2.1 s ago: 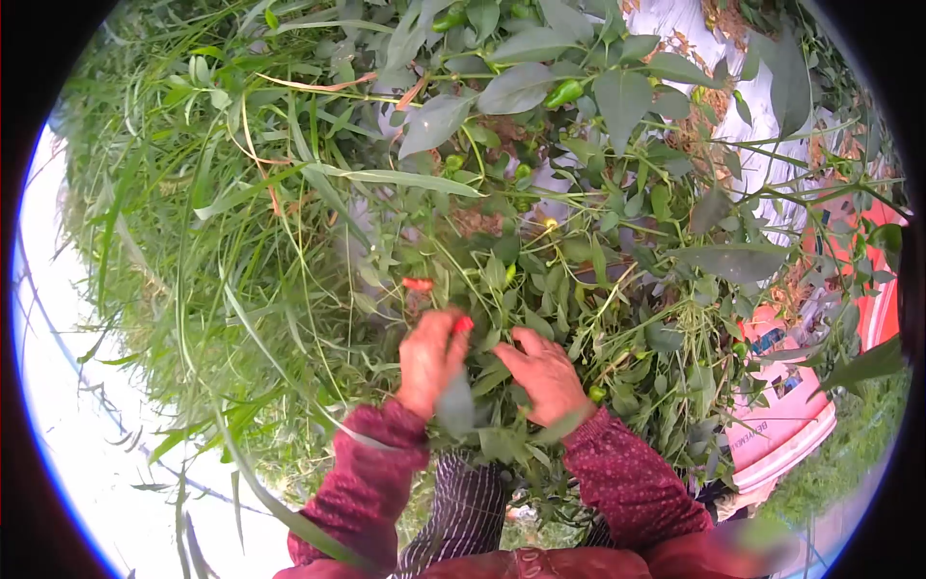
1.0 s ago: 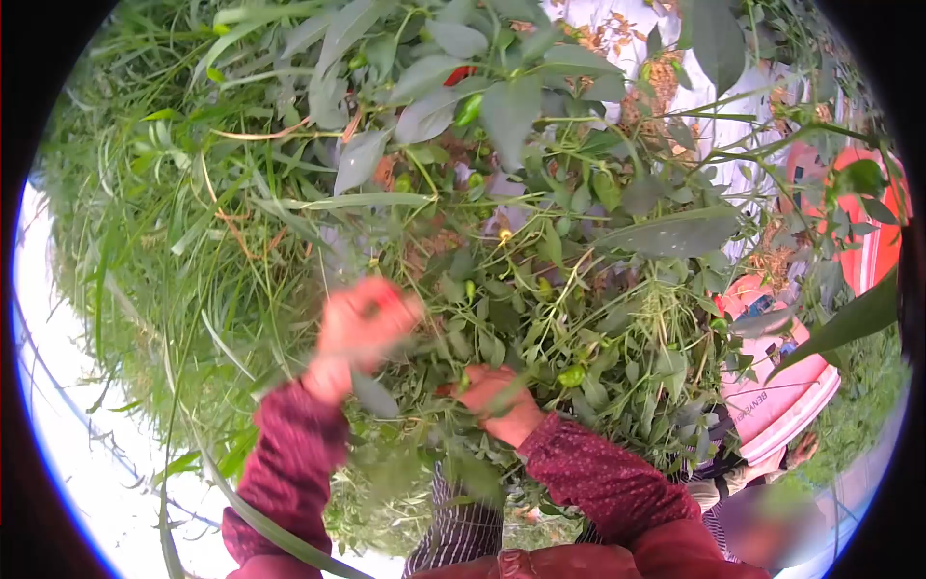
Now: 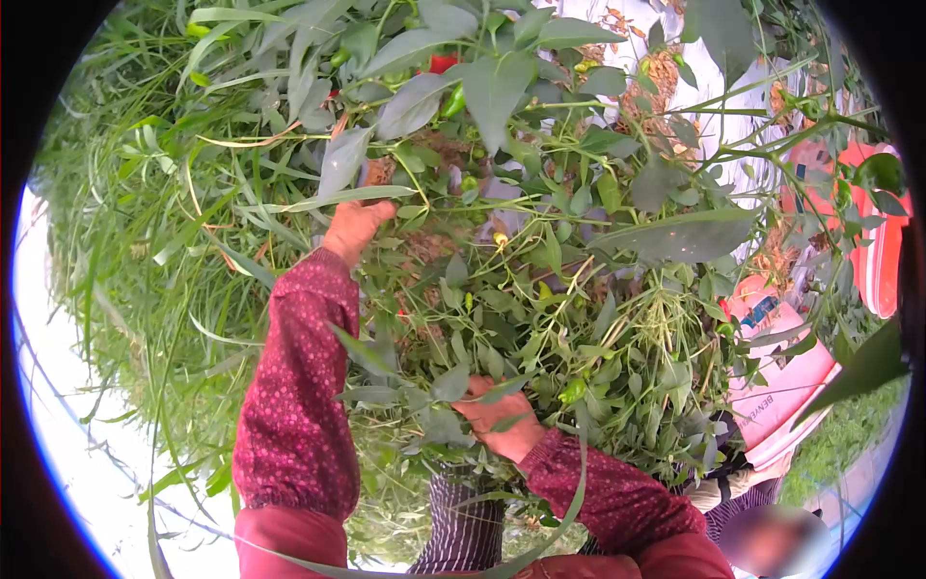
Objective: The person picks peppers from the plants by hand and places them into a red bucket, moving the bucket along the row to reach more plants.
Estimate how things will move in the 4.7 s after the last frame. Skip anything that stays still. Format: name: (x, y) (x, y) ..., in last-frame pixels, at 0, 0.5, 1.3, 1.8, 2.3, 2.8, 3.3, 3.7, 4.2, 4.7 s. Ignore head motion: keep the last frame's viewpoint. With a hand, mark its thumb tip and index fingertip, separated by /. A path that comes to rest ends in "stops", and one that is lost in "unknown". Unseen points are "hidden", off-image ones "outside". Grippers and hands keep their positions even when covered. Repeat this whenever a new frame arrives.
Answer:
handful of green peppers: hidden hidden (389, 237) (468, 191) (437, 256) (526, 258) (520, 306) (506, 186) (473, 11) (639, 240)
left hand: (392, 205)/(392, 194) (389, 250)/(388, 208) (416, 258)/(398, 210) (482, 182)/(468, 149) (439, 251)/(437, 214) (523, 276)/(525, 234) (518, 322)/(518, 269) (514, 306)/(521, 257) (481, 20)/(457, 1) (639, 260)/(637, 215)
right hand: (466, 411)/(458, 400) (470, 410)/(454, 396) (473, 420)/(453, 398) (472, 419)/(456, 399) (469, 417)/(460, 405) (496, 433)/(470, 407) (656, 189)/(658, 139) (695, 282)/(702, 212) (692, 317)/(700, 266) (685, 320)/(691, 283)

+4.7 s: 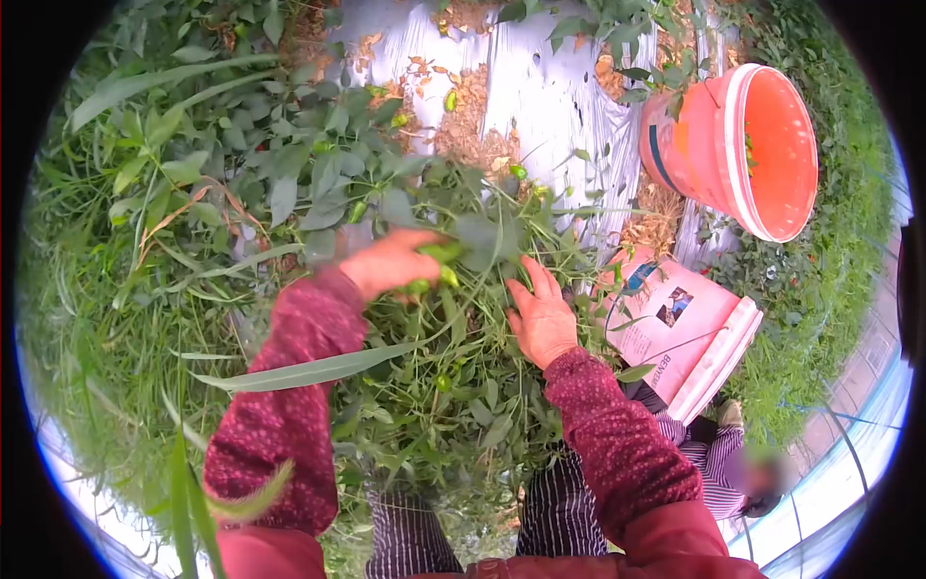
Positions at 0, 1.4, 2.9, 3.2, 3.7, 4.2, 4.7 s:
handful of green peppers: (438, 263) hidden hidden hidden hidden hidden (392, 348)
handful of green peppers: hidden (499, 271) (477, 260) (475, 311) (457, 265) (446, 238) (450, 240)
left hand: (433, 280)/(441, 242) (486, 336)/(491, 304) (487, 333)/(490, 307) (491, 338)/(490, 330) (498, 350)/(495, 347) (493, 347)/(490, 339) (392, 366)/(378, 326)
right hand: (517, 314)/(513, 281) (499, 287)/(514, 267) (463, 276)/(466, 274) (460, 320)/(465, 309) (450, 247)/(453, 250) (449, 248)/(459, 238) (443, 255)/(452, 235)

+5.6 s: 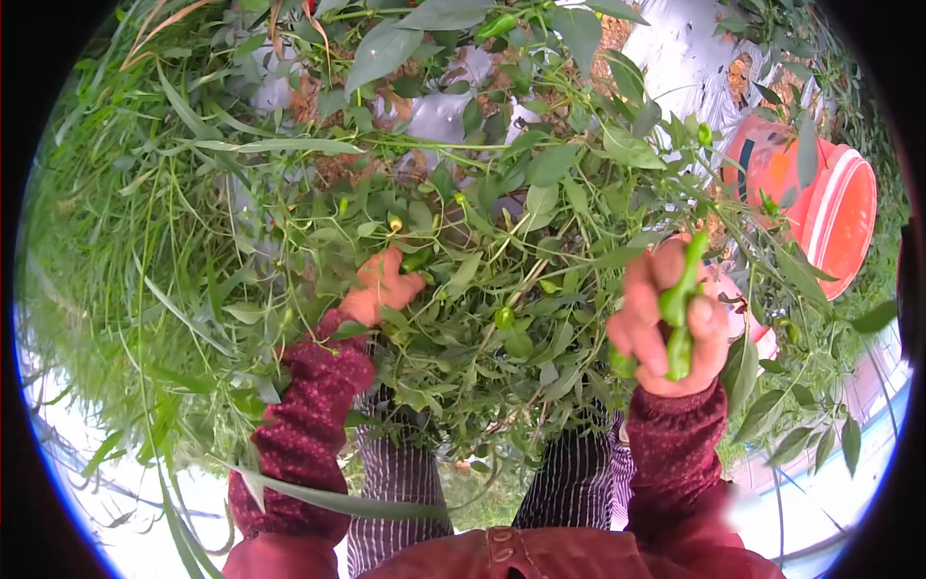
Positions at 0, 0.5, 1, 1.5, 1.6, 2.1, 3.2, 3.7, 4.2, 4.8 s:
handful of green peppers: (415, 263) (399, 272) (406, 309) (402, 325) (403, 327) (374, 344) hidden hidden hidden hidden
handful of green peppers: (676, 311) (469, 256) (457, 303) (469, 318) (470, 317) (501, 320) hidden hidden hidden hidden
left hand: (421, 276)/(407, 246) (394, 284)/(388, 255) (405, 335)/(414, 307) (403, 349)/(417, 314) (405, 352)/(418, 318) (372, 355)/(381, 332) unknown
right hand: (701, 292)/(654, 263) (454, 268)/(447, 261) (437, 325)/(427, 302) (443, 328)/(439, 308) (442, 332)/(437, 312) (470, 319)/(470, 304) unknown

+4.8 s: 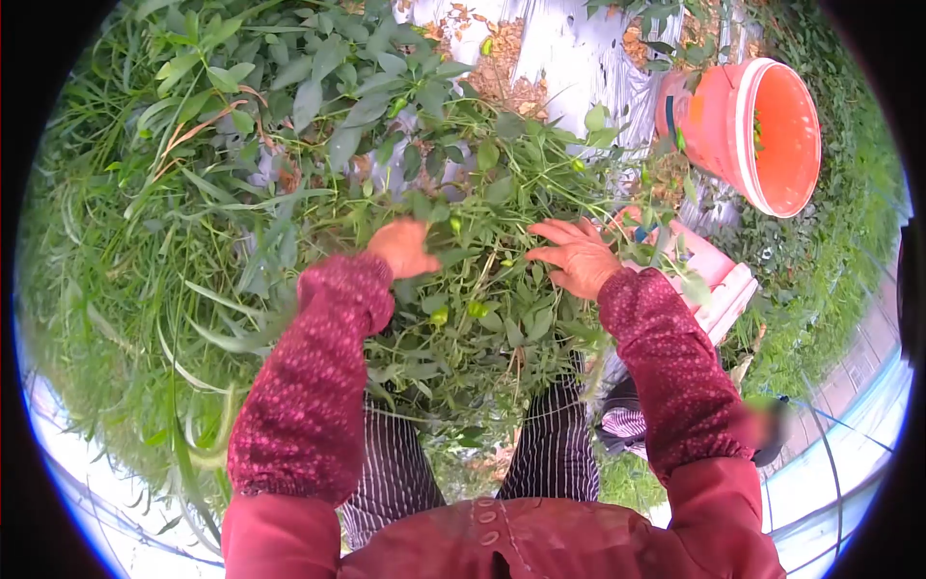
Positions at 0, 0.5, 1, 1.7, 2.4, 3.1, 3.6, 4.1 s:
left hand: (434, 259)/(419, 227) (401, 281)/(405, 251) (413, 277)/(415, 243) (411, 268)/(423, 243) (401, 323)/(396, 310) (277, 362)/(292, 350) (366, 306)/(367, 299) (426, 227)/(427, 224)
right hand: (560, 274)/(535, 259) (491, 247)/(475, 235) (456, 319)/(465, 296) (490, 383)/(497, 370) (443, 249)/(431, 229) (508, 273)/(499, 267) (450, 213)/(436, 196) (448, 257)/(444, 245)

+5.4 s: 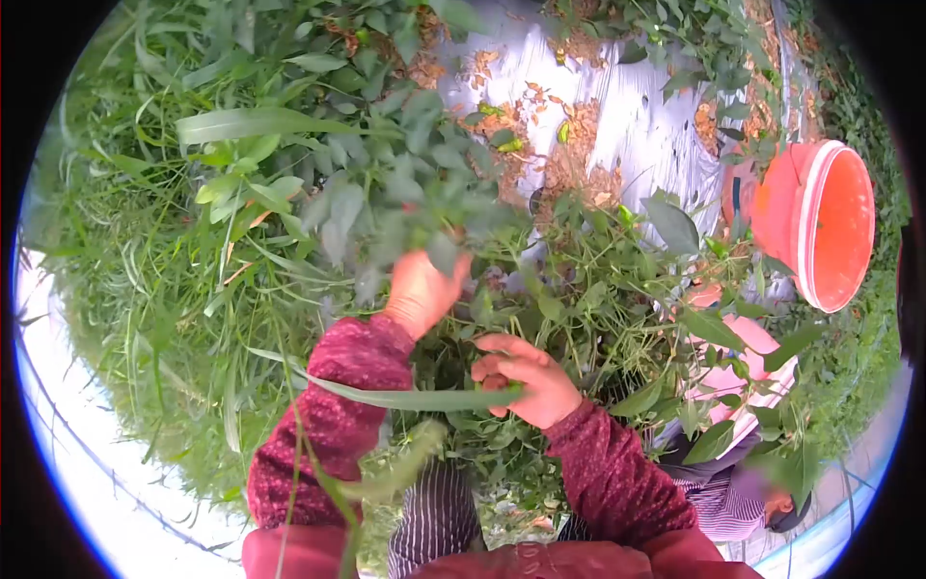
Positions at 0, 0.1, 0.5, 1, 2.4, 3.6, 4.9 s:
small green peppers: hidden (500, 393) (514, 375) hidden hidden hidden hidden
handful of green peppers: hidden hidden hidden hidden (410, 425) (399, 400) hidden
left hand: (450, 251)/(449, 246) (432, 211)/(436, 218) (260, 188)/(267, 243) (360, 343)/(339, 314) (414, 436)/(412, 414) (411, 409)/(405, 392) (413, 412)/(403, 392)
right hand: (503, 364)/(480, 341) (492, 365)/(470, 345) (507, 340)/(486, 326) (454, 369)/(438, 327) (409, 414)/(412, 406) (403, 419)/(392, 404) (426, 412)/(444, 420)

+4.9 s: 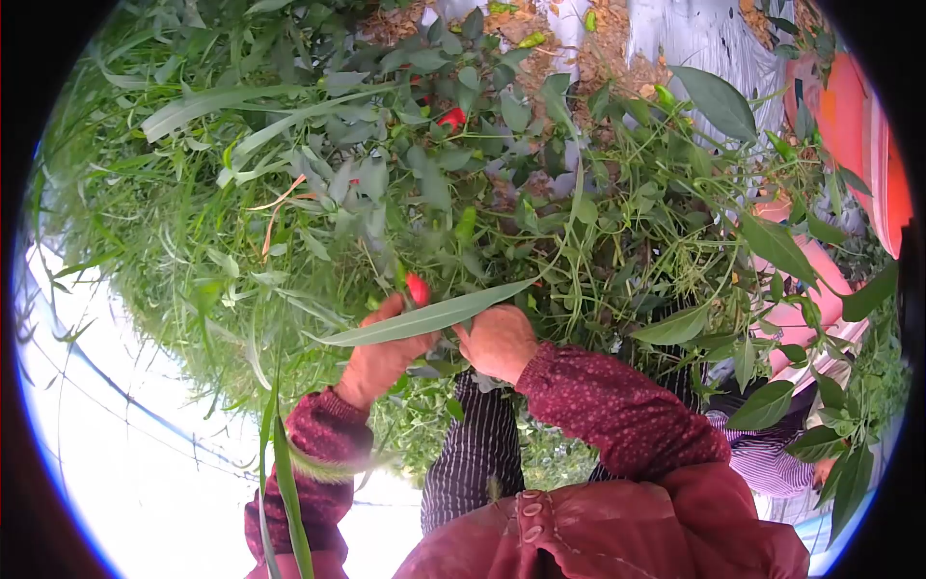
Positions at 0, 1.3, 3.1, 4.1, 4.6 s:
handful of green peppers: hidden hidden hidden (411, 169) (438, 198)
left hand: (431, 336)/(422, 315) (399, 334)/(385, 317) (442, 149)/(443, 141) (405, 190)/(404, 168) (438, 214)/(435, 195)
right hand: (456, 334)/(477, 341) (461, 344)/(465, 336) (459, 360)/(448, 301) (477, 225)/(475, 207) (445, 249)/(453, 237)

